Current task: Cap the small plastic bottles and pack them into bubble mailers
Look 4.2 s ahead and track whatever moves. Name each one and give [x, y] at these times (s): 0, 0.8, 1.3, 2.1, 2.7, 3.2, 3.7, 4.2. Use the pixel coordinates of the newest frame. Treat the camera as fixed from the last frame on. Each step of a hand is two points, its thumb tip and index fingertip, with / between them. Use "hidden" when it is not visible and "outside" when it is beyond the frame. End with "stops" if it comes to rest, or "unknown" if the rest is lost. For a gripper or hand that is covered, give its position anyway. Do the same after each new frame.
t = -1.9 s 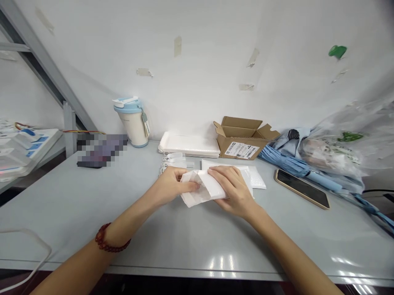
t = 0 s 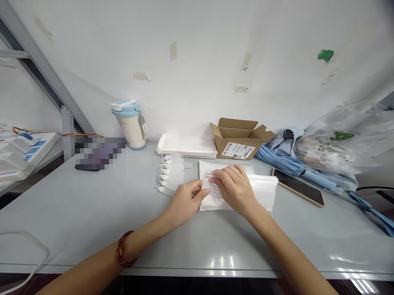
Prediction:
white bubble mailer: [239, 192] [238, 204] [236, 204] [229, 194] [231, 194] stops
left hand: [209, 189]/[206, 198] [217, 217]/[216, 210] [215, 216]/[220, 207] [210, 202]/[216, 195] [216, 202]/[218, 195] [204, 181]/[206, 182] [182, 150]/[181, 151] [180, 144]/[181, 146]
right hand: [214, 177]/[213, 178] [207, 180]/[210, 183] [234, 182]/[230, 168] [224, 177]/[225, 175] [221, 170]/[222, 174] [212, 176]/[214, 180] stops

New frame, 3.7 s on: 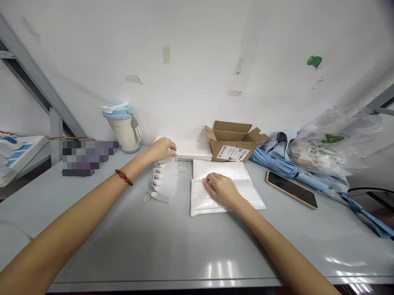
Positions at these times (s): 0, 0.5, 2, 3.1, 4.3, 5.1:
white bubble mailer: [183, 147] [183, 147] [203, 186] [207, 188] [211, 186] [214, 185]
left hand: [176, 153]/[175, 154] [174, 147]/[175, 149] [179, 181]/[180, 183] [182, 183]/[182, 188] [156, 158]/[158, 165] [157, 178]/[153, 183]
right hand: [206, 181]/[208, 185] [205, 182]/[208, 186] [197, 201]/[180, 182] [197, 202]/[198, 175] [202, 196]/[199, 172] [204, 192]/[201, 169]

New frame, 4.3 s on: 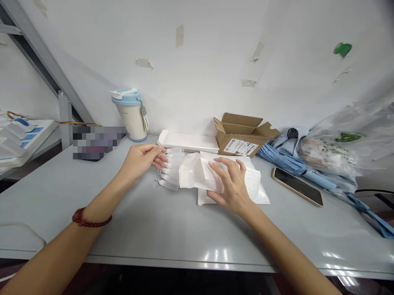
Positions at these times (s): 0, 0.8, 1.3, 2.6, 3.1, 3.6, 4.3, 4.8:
small clear plastic bottle: hidden hidden hidden [174, 160] [177, 157] [195, 175] hidden hidden
left hand: [165, 147]/[167, 153] [166, 166]/[161, 171] [163, 160]/[159, 164] [168, 161]/[166, 162] [171, 155]/[169, 157] [187, 176]/[194, 175] [171, 161]/[169, 158] [172, 155]/[172, 156]
right hand: [210, 186]/[209, 162] [211, 182]/[210, 160] [210, 183]/[209, 158] [210, 184]/[212, 156] [209, 185]/[212, 156] [208, 188]/[209, 160] [213, 182]/[215, 156] [212, 182]/[214, 157]

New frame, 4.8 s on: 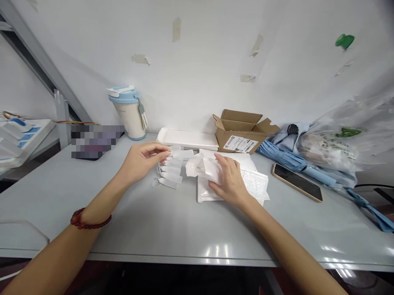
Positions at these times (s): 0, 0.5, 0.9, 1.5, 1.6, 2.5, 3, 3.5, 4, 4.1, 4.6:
white bubble mailer: [227, 175] [226, 175] [223, 179] [223, 182] [223, 182] [217, 181] [209, 167] [199, 167] [207, 169] [206, 170] [204, 171]
small clear plastic bottle: [181, 153] [183, 166] [190, 166] hidden hidden hidden hidden hidden hidden hidden hidden
left hand: [170, 153]/[171, 154] [175, 158]/[177, 160] [180, 164]/[183, 166] [191, 174]/[195, 175] [195, 182]/[200, 183] [194, 173]/[184, 183] [194, 175]/[190, 176] [198, 185]/[194, 179] [198, 186]/[197, 177] [198, 183]/[196, 179] [192, 175]/[185, 182]
right hand: [212, 179]/[213, 155] [212, 179]/[213, 154] [209, 184]/[209, 158] [207, 187]/[205, 161] [207, 187]/[204, 161] [206, 186]/[206, 160] [219, 173]/[211, 156] [209, 181]/[196, 168] [211, 178]/[200, 167] stops

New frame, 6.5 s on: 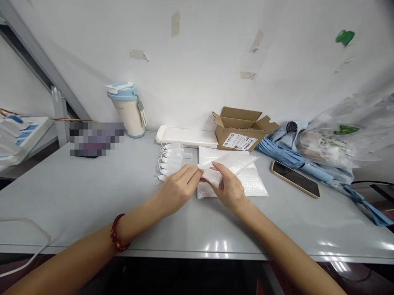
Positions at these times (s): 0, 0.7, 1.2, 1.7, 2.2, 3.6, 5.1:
white bubble mailer: [227, 168] [239, 154] [229, 157] stops
white bubble mailer: [187, 135] [187, 135] [187, 135] [187, 135] [188, 130] [214, 154] [227, 173]
left hand: [197, 179]/[204, 175] [214, 156]/[203, 170] [202, 157]/[204, 153] [187, 142]/[189, 141] [186, 129]/[186, 129] [186, 153]/[187, 142] [174, 155]/[174, 158]
right hand: [210, 176]/[215, 162] [223, 160]/[228, 149] [220, 163]/[213, 155] [224, 166]/[209, 154] [222, 166]/[210, 155] [227, 166]/[215, 146] [211, 177]/[203, 158]

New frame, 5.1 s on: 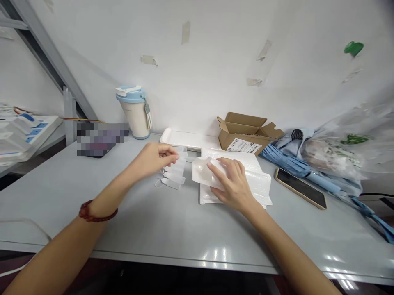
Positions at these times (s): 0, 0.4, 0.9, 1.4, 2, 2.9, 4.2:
white bubble mailer: [231, 179] [229, 180] [229, 180] [228, 181] [227, 183] [230, 181] [226, 186]
small clear plastic bottle: hidden [175, 164] [176, 163] [192, 169] hidden hidden hidden
small clear plastic bottle: hidden hidden hidden hidden hidden [177, 155] [199, 178]
left hand: [179, 158]/[178, 161] [163, 165]/[161, 167] [166, 165]/[163, 167] [181, 163]/[178, 164] [196, 178]/[199, 179] [164, 156]/[161, 160] [197, 180]/[194, 188]
right hand: [215, 183]/[207, 163] [214, 182]/[209, 162] [213, 183]/[211, 161] [211, 185]/[209, 162] [211, 186]/[209, 163] [213, 183]/[214, 160] [207, 190]/[205, 166]

